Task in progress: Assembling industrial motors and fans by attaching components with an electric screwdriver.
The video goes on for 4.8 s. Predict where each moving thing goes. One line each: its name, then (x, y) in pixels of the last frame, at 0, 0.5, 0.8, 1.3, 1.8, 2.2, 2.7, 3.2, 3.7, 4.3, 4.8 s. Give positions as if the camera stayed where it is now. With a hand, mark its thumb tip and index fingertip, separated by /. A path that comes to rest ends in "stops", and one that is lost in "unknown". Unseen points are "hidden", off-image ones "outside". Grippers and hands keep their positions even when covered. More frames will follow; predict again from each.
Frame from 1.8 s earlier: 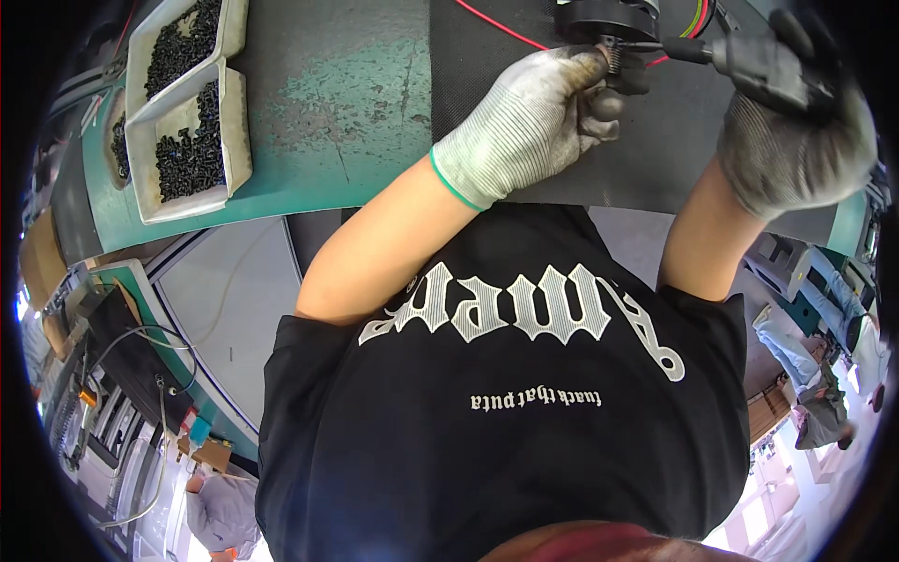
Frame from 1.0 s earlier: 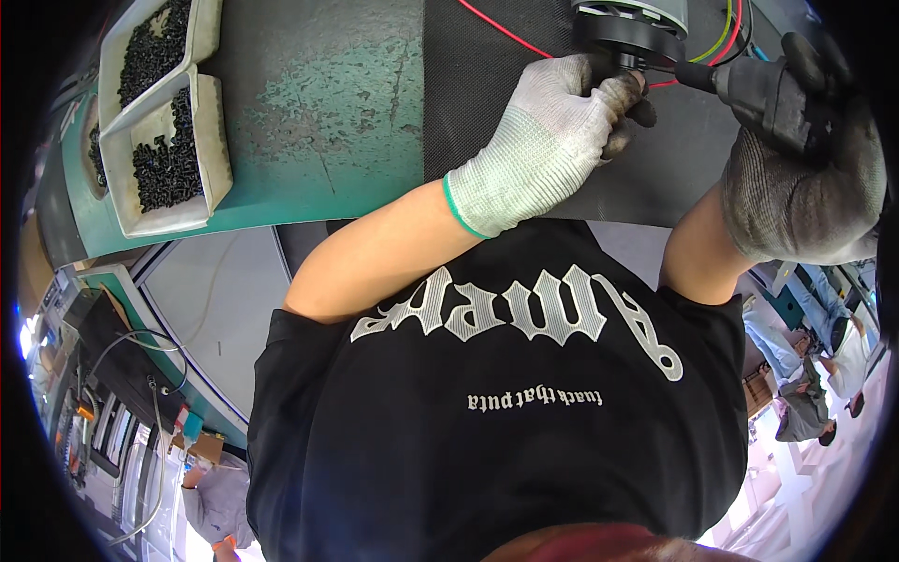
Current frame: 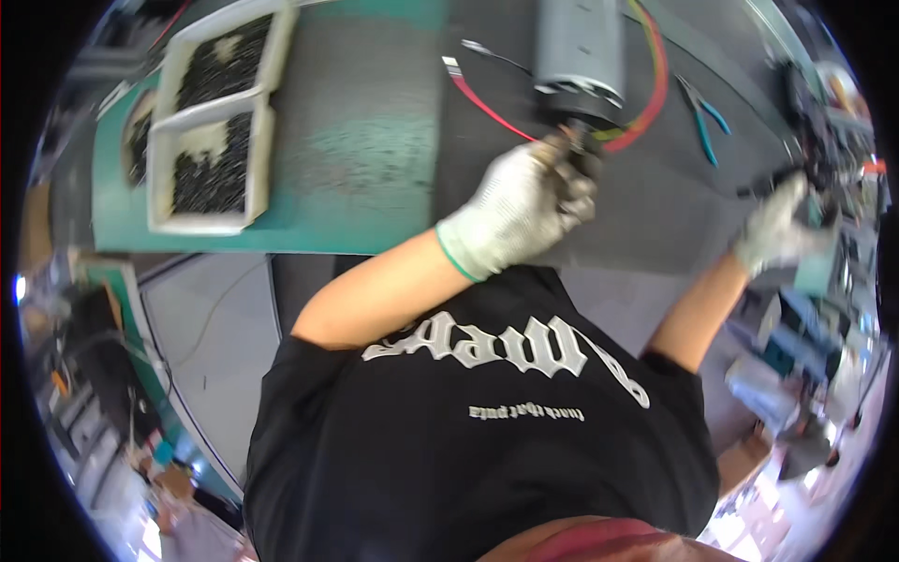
black electric screwdriver: (804, 174) (812, 135) stops
grey cylindrical motor with fan and wires: (580, 49) (594, 45) (594, 45) (594, 45) (594, 45) (594, 45) (594, 45) (594, 45) (594, 45) (669, 120) (706, 180)
blue-handled circlip pliers: (701, 112) (701, 112) (701, 112) (701, 112) (738, 127) (745, 144) (721, 174) (709, 163) (729, 99) (776, 162) (802, 226)
small black retaining ring: hidden hidden hidden hidden hidden hidden (652, 91) (640, 89) hidden hidden (731, 159)
left hand: (573, 136)/(589, 153) (140, 133)/(138, 130) (155, 117)/(149, 110) (148, 120)/(142, 123) (115, 137)/(123, 130) (510, 75)/(514, 80) (639, 93)/(635, 77) (625, 96)/(622, 73) outside (761, 118)/outside (705, 265)/(813, 152)
right hand: (797, 175)/(829, 189) (717, 129)/(732, 106) (715, 128)/(725, 105) (715, 127)/(725, 105) (730, 135)/(744, 126) (704, 153)/(730, 109) (694, 186)/(735, 129) (698, 178)/(728, 115) (725, 85)/(715, 71) (765, 186)/(751, 124) (815, 257)/(822, 161)

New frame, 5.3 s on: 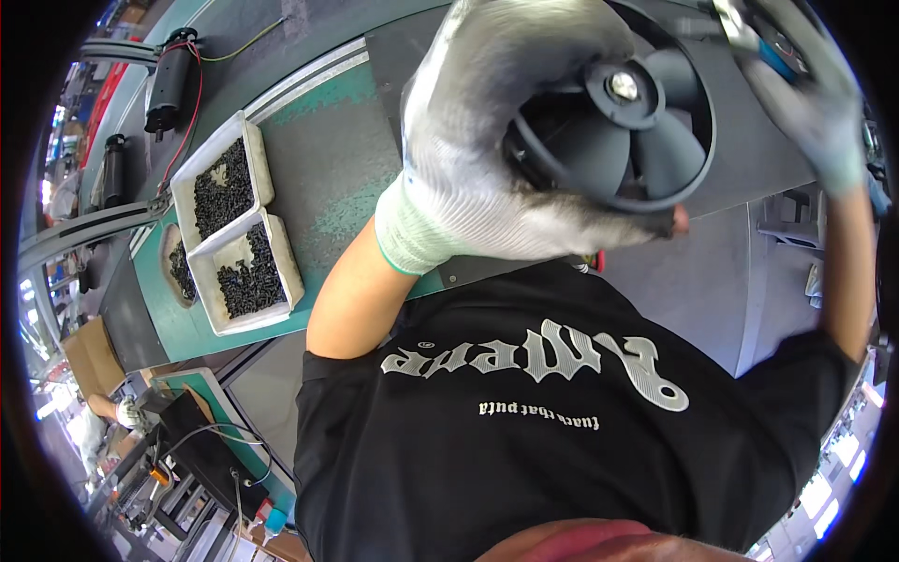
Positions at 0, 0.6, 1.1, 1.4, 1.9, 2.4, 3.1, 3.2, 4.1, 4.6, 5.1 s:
black electric screwdriver: (752, 0) (752, 0) (752, 0) (752, 0) (752, 0) (752, 0) (754, 7) (750, 2) (663, 140) (686, 173) (664, 143)
grey cylindrical motor with fan and wires: (607, 140) (587, 58) outside outside stops
grey cylindrical motor with fan and wires: (169, 87) (169, 87) (169, 87) (169, 87) (195, 44) (366, 2) (434, 57) stops
blue-handled circlip pliers: (711, 61) (674, 38) stops
left hand: (684, 226)/(669, 40) (598, 18)/outside (463, 278)/(436, 209) (196, 341)/(190, 357) (211, 314)/(204, 318) (166, 310)/(162, 309) (199, 179)/(189, 166) (203, 179)/(193, 164) (191, 191)/(183, 179) (416, 208)/(439, 198) (494, 168)/(520, 164)

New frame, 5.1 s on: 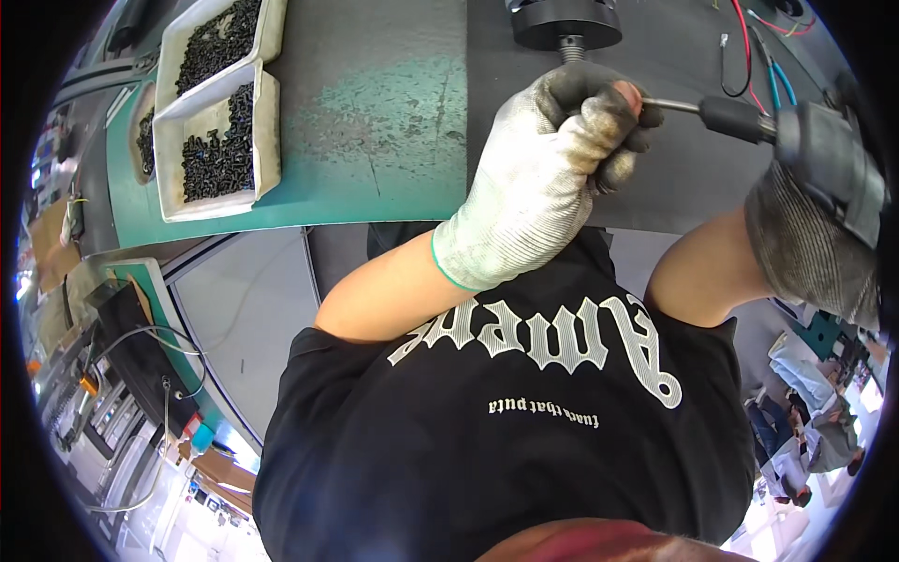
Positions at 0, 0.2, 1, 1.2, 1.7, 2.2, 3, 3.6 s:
black electric screwdriver: (832, 162) (812, 141) (727, 16) (717, 13) (707, 24) (727, 17) (816, 107) hidden
grey cylindrical motor with fan and wires: (565, 14) (565, 14) (560, 9) (560, 8) (570, 17) outside outside outside
small black screw: (642, 101) (642, 111) (580, 42) (575, 38) (583, 45) hidden hidden hidden
left hand: (618, 83)/(634, 97) (626, 80)/(626, 95) (553, 50)/(599, 67) (564, 56)/(604, 72) (580, 60)/(601, 84) (589, 60)/(589, 95) (194, 133)/(197, 127) (324, 94)/(339, 57)

